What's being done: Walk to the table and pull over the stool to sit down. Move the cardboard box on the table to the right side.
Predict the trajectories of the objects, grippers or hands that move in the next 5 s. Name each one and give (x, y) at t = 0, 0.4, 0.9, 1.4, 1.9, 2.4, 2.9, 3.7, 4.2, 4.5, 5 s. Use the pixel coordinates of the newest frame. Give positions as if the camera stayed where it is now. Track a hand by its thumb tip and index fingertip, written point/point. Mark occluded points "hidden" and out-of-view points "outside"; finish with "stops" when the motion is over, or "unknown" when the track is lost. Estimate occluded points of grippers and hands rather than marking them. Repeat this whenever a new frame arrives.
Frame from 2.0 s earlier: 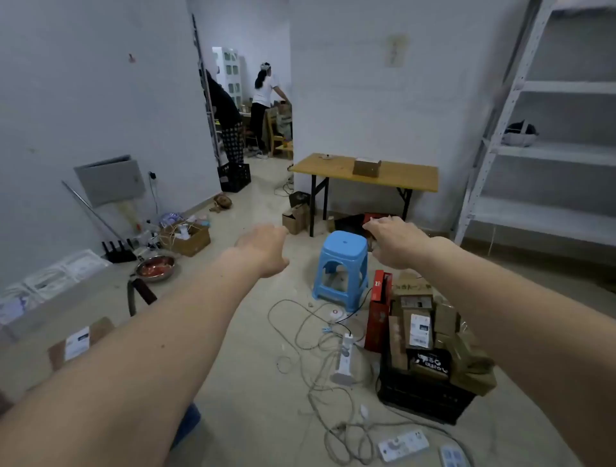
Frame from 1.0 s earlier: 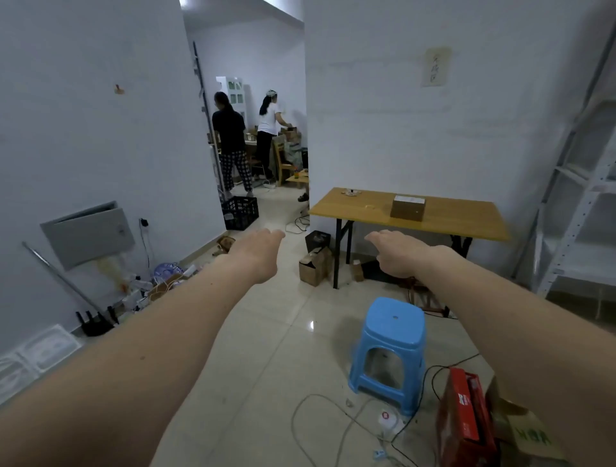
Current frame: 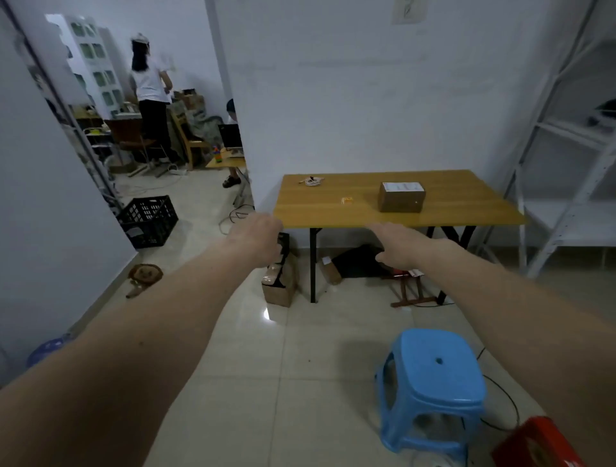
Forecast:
left hand: (276, 241)/(276, 229) (294, 210)/(298, 204) (334, 159)/(336, 153) (360, 149)/(361, 143) (387, 143)/(388, 138) (410, 148)/(411, 143) (398, 170)/(399, 165) (380, 211)/(377, 203) (350, 215)/(353, 207) (351, 212)/(343, 206) (351, 212)/(343, 207)
right hand: (378, 255)/(368, 226) (371, 217)/(360, 197) (389, 172)/(381, 158) (395, 153)/(391, 141) (412, 146)/(408, 138) (427, 146)/(420, 143) (410, 171)/(404, 167) (398, 203)/(392, 202) (365, 210)/(362, 198) (351, 208)/(350, 199) (352, 209)/(354, 201)

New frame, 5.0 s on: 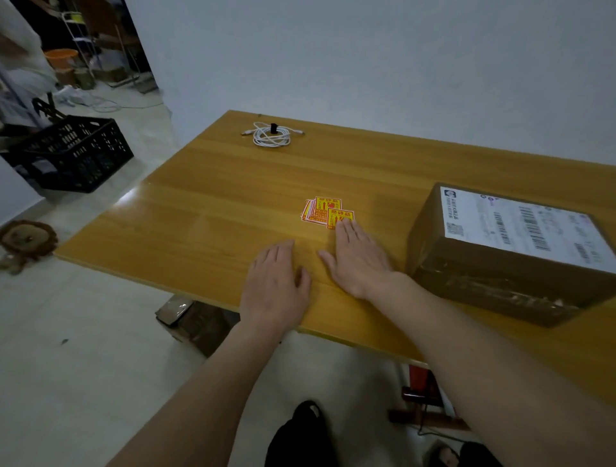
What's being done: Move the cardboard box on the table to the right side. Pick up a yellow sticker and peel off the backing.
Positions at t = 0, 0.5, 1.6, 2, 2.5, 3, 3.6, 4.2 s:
yellow fragile sticker: (341, 219) (352, 248) (360, 342) (442, 419) outside outside outside outside
left hand: (306, 265)/(290, 238) (316, 291)/(311, 259) (328, 335)/(326, 300) (415, 413)/(392, 366) (492, 428)/(492, 417) (519, 458)/outside (528, 446)/(530, 437) (525, 451)/(533, 433)
right hand: (320, 249)/(341, 218) (351, 304)/(355, 272) (366, 357)/(355, 314) (434, 402)/(441, 406) (554, 437)/(558, 448) (547, 449)/outside (565, 460)/outside (551, 457)/outside

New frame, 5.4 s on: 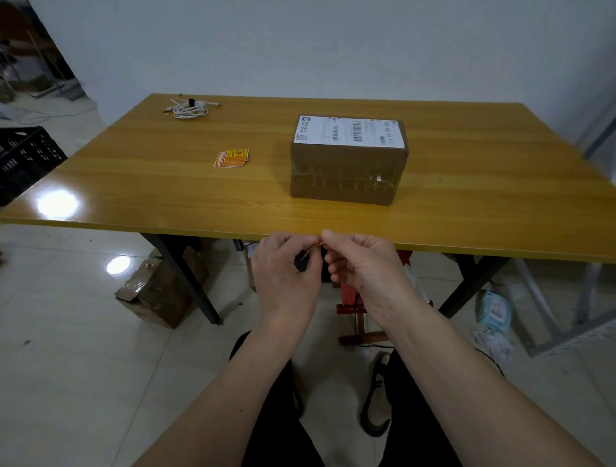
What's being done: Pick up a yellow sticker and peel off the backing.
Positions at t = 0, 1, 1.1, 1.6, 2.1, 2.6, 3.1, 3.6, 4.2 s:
yellow fragile sticker: (319, 245) (317, 247) (317, 247) (323, 245) (329, 244) (316, 250) (320, 247) (319, 240) (322, 229)
left hand: (318, 246)/(323, 240) (324, 243)/(329, 234) (324, 244)/(329, 234) (325, 243)/(331, 233) (325, 247)/(326, 242) (326, 241)/(333, 237) (331, 239)/(336, 232) (310, 229)/(326, 222) (313, 217)/(325, 213)
right hand: (320, 235)/(323, 248) (327, 234)/(327, 239) (329, 233)/(327, 241) (329, 237)/(326, 245) (333, 234)/(333, 244) (326, 233)/(330, 236) (332, 228)/(330, 244) (333, 237)/(330, 238) (332, 227)/(333, 225)

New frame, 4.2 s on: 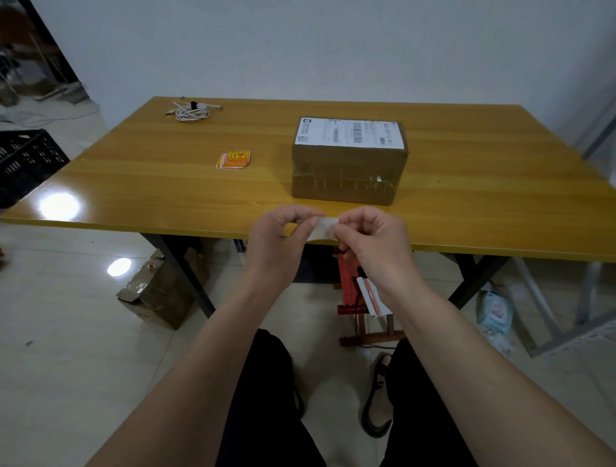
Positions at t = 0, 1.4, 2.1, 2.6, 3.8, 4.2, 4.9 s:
yellow fragile sticker: (323, 228) (324, 247) (326, 249) (326, 246) (334, 224) (335, 230) (340, 236)
left hand: (315, 216)/(327, 212) (331, 221)/(337, 214) (332, 222)/(339, 217) (333, 223)/(339, 210) (324, 225)/(335, 213) (318, 231)/(331, 225) (323, 237)/(332, 232)
right hand: (333, 226)/(334, 224) (330, 213)/(328, 229) (331, 216)/(329, 225) (339, 209)/(329, 224) (332, 223)/(329, 227) (332, 228)/(332, 232) (335, 235)/(344, 240)

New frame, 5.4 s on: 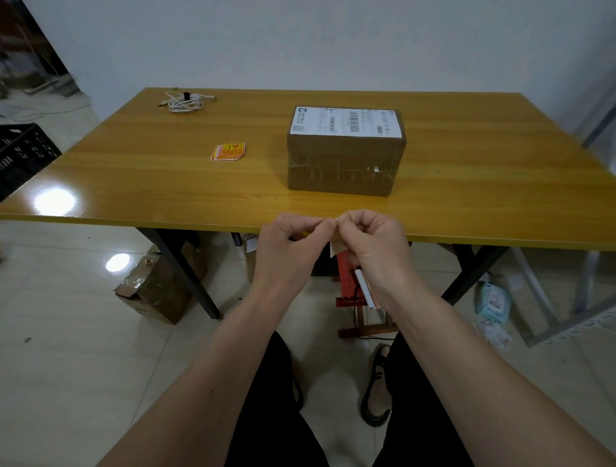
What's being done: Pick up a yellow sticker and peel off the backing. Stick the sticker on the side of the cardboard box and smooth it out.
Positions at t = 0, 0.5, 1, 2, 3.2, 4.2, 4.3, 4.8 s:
yellow fragile sticker: (337, 242) (342, 217) (323, 216) (347, 182) (370, 183) (360, 191) (360, 190) (355, 193)
white sticker backing paper: hidden hidden (334, 215) (411, 189) hidden (426, 189) stops
left hand: (335, 219)/(342, 218) (329, 221)/(336, 225) (301, 206)/(314, 210) (325, 165)/(334, 168) (354, 160)/(364, 153) (310, 156)/(332, 168) (321, 170)/(335, 177) (331, 178)/(347, 189)
right hand: (335, 219)/(334, 232) (333, 224)/(334, 236) (344, 224)/(339, 231) (413, 204)/(409, 203) (384, 179)/(376, 193) (368, 200)/(365, 202) (369, 199)/(364, 201) (370, 192)/(366, 203)

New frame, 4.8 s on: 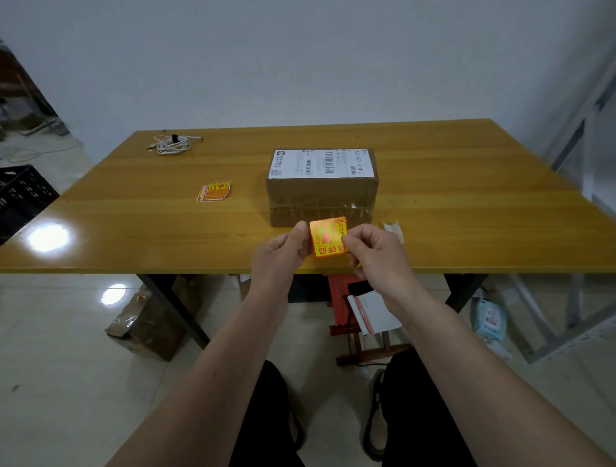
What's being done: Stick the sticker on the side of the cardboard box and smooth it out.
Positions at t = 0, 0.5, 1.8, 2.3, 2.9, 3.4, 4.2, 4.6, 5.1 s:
yellow fragile sticker: (329, 237) (325, 262) (321, 228) (358, 213) (355, 198) (355, 195) stops
left hand: (305, 224)/(321, 234) (333, 243)/(335, 239) (312, 232)/(315, 229) (312, 209)/(307, 191) (346, 201)/(333, 169) (344, 191)/(333, 169) (345, 184)/(335, 169) (346, 186)/(335, 170) (346, 190)/(335, 171)
right hand: (344, 234)/(340, 246) (334, 245)/(339, 250) (334, 226)/(335, 235) (371, 212)/(371, 219) (368, 197)/(369, 198) (370, 194)/(369, 196) (370, 195)/(368, 198) (369, 193)/(369, 197) (368, 189)/(377, 197)

